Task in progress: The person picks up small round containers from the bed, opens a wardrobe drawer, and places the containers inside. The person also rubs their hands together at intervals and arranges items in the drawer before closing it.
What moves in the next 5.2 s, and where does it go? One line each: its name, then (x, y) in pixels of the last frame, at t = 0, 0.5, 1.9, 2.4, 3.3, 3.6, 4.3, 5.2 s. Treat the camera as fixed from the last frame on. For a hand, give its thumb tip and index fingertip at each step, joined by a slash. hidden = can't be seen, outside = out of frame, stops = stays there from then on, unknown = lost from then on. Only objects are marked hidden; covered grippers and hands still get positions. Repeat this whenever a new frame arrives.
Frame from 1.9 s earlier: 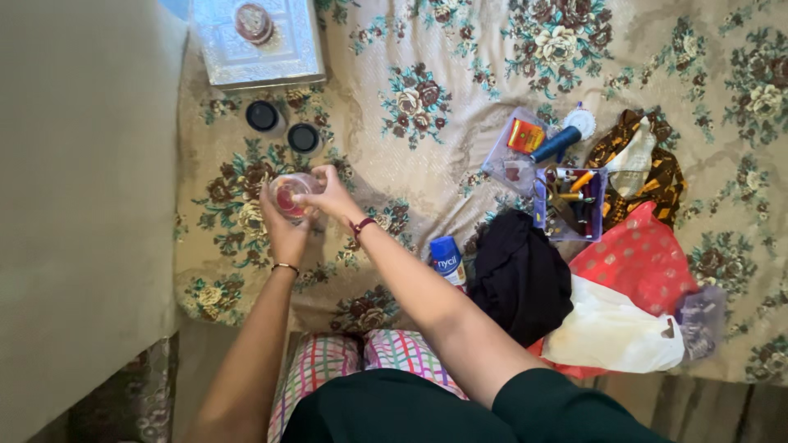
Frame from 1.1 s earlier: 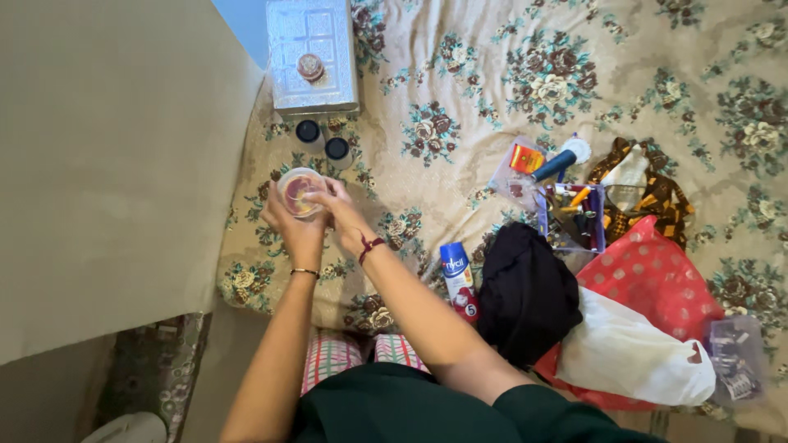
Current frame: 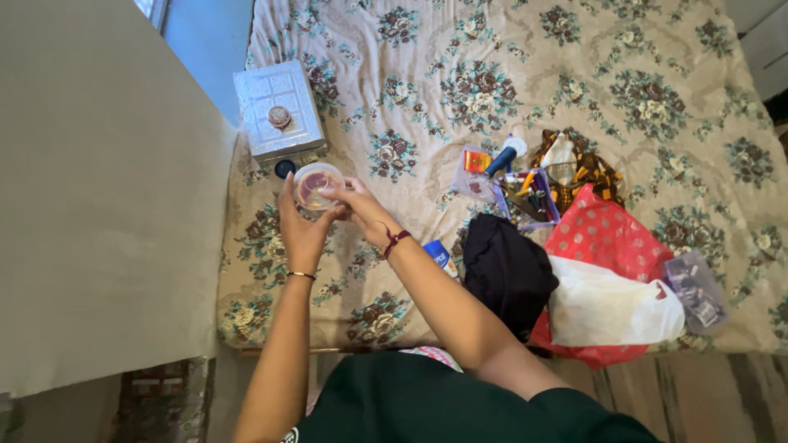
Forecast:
clear round plastic container: (318, 187) (343, 185) outside outside outside outside outside outside
left hand: (340, 211)/(288, 175) (362, 202)/(316, 171) outside outside outside outside outside outside
right hand: (327, 191)/(331, 181) (350, 179)/(351, 178) outside/(363, 408) outside outside outside outside unknown

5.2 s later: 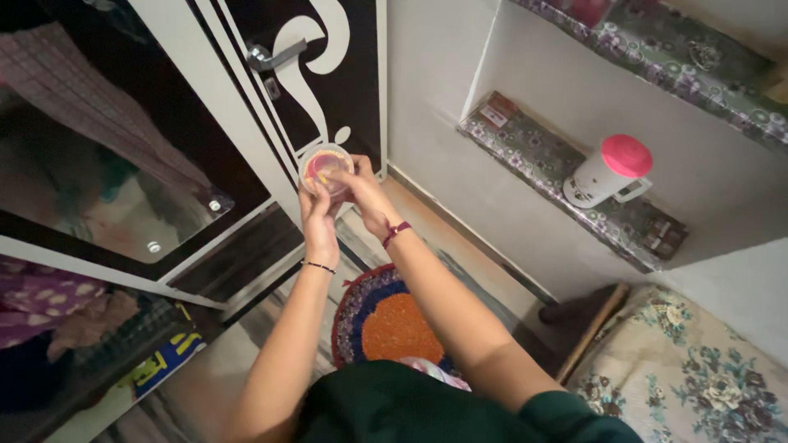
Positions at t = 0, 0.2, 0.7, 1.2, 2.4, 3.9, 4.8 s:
clear round plastic container: (326, 171) (315, 164) (330, 120) (325, 154) (309, 222) (312, 223) (312, 230)
dark wooden wardrobe drawer: (224, 252) (224, 252) (224, 252) (224, 252) (224, 252) (263, 243) (277, 248)
left hand: (317, 184)/(314, 167) (306, 177)/(304, 161) (319, 140)/(309, 131) (318, 174)/(308, 166) (295, 234)/(288, 230) (245, 233)/(242, 234) (247, 256)/(243, 255)
right hand: (329, 171)/(340, 159) (317, 164)/(332, 154) (330, 126)/(338, 118) (325, 163)/(323, 152) (307, 223)/(307, 218) (306, 219)/(295, 218) (305, 229)/(302, 221)

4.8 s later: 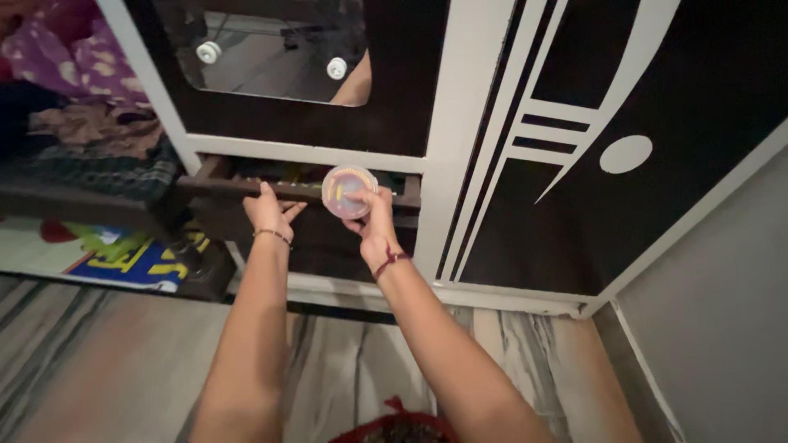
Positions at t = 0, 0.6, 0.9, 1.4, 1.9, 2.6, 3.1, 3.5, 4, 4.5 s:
clear round plastic container: (350, 192) (340, 257) (351, 265) (347, 209) (298, 209) (277, 227) (276, 264) (276, 264) (276, 264) hidden
dark wooden wardrobe drawer: (302, 202) (300, 233) (304, 241) (298, 228) (298, 228) (298, 228) (298, 228) (298, 228) (298, 228) hidden
left hand: (264, 183)/(267, 184) (253, 245)/(258, 243) (257, 263)/(241, 269) (324, 229)/(322, 210) (307, 235)/(297, 209) (309, 234)/(304, 221) (384, 232)/(377, 209) (430, 254)/(425, 230) (598, 308)/(599, 274) outside
right hand: (351, 195)/(366, 187) (348, 256)/(340, 246) (360, 257)/(350, 259) (349, 207)/(358, 205) (301, 210)/(322, 204) (319, 224)/(314, 214) (385, 240)/(380, 210) (426, 259)/(429, 229) (585, 321)/(607, 274) outside

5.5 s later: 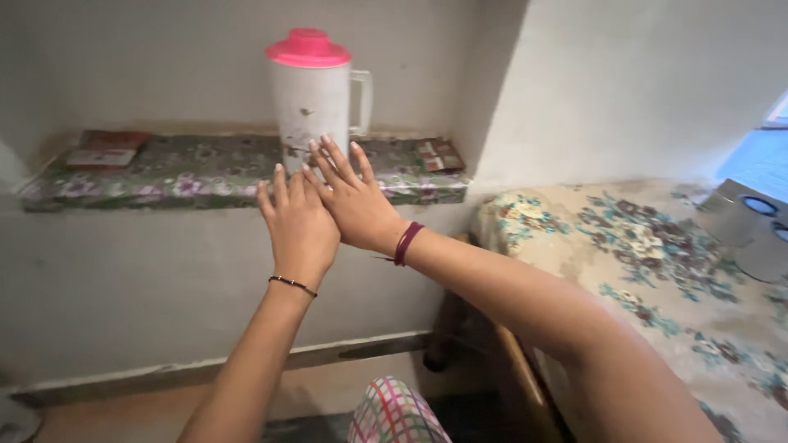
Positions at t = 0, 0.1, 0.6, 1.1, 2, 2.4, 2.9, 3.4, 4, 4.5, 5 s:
white jar with black lid: (766, 252) (766, 252) (766, 252) (766, 252) (766, 252) (766, 252) (766, 252) (766, 244) (762, 249) (775, 250) (717, 237)
left hand: (319, 201)/(305, 170) (349, 195)/(337, 165) (536, 199)/(533, 166) (666, 240)/(669, 213) (681, 245)/(674, 243) (755, 246)/(753, 238) outside/(781, 215) outside/(780, 219) outside/(782, 216) outside (773, 242)/(748, 203)
right hand: (325, 209)/(307, 165) (355, 204)/(338, 160) (532, 208)/(536, 157) (660, 253)/(681, 205) (673, 261)/(690, 231) (766, 240)/(787, 209) outside outside outside outside (746, 226)/(775, 217)

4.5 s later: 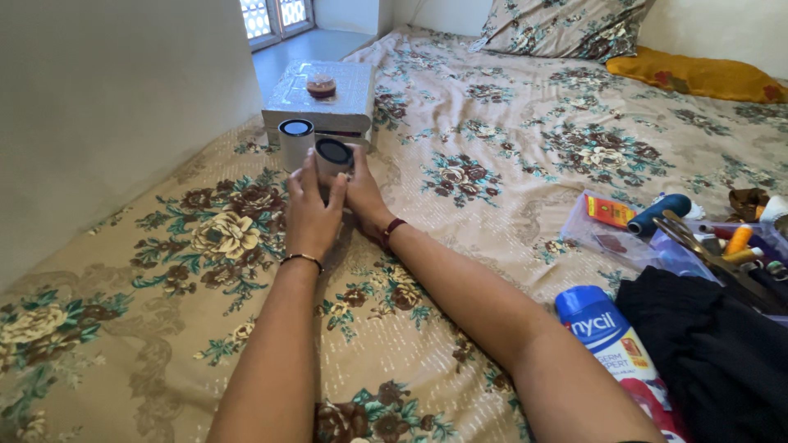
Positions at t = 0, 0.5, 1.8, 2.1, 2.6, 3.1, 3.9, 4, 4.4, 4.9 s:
white jar with black lid: (334, 164) (290, 187) hidden hidden hidden hidden hidden hidden hidden hidden
left hand: (342, 180)/(308, 150) (301, 212)/(254, 180) unknown
right hand: (320, 174)/(337, 150) (271, 207)/(290, 174) unknown

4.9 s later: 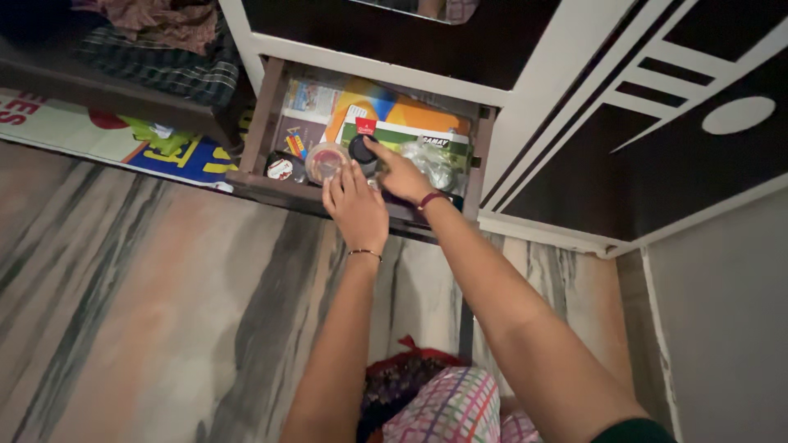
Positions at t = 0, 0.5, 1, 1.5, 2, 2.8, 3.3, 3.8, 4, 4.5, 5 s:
left hand: (372, 188)/(351, 161) (376, 183)/(362, 161) (420, 195)/(413, 169) outside unknown
right hand: (380, 178)/(366, 139) (387, 193)/(387, 174) (424, 210)/(417, 172) outside unknown

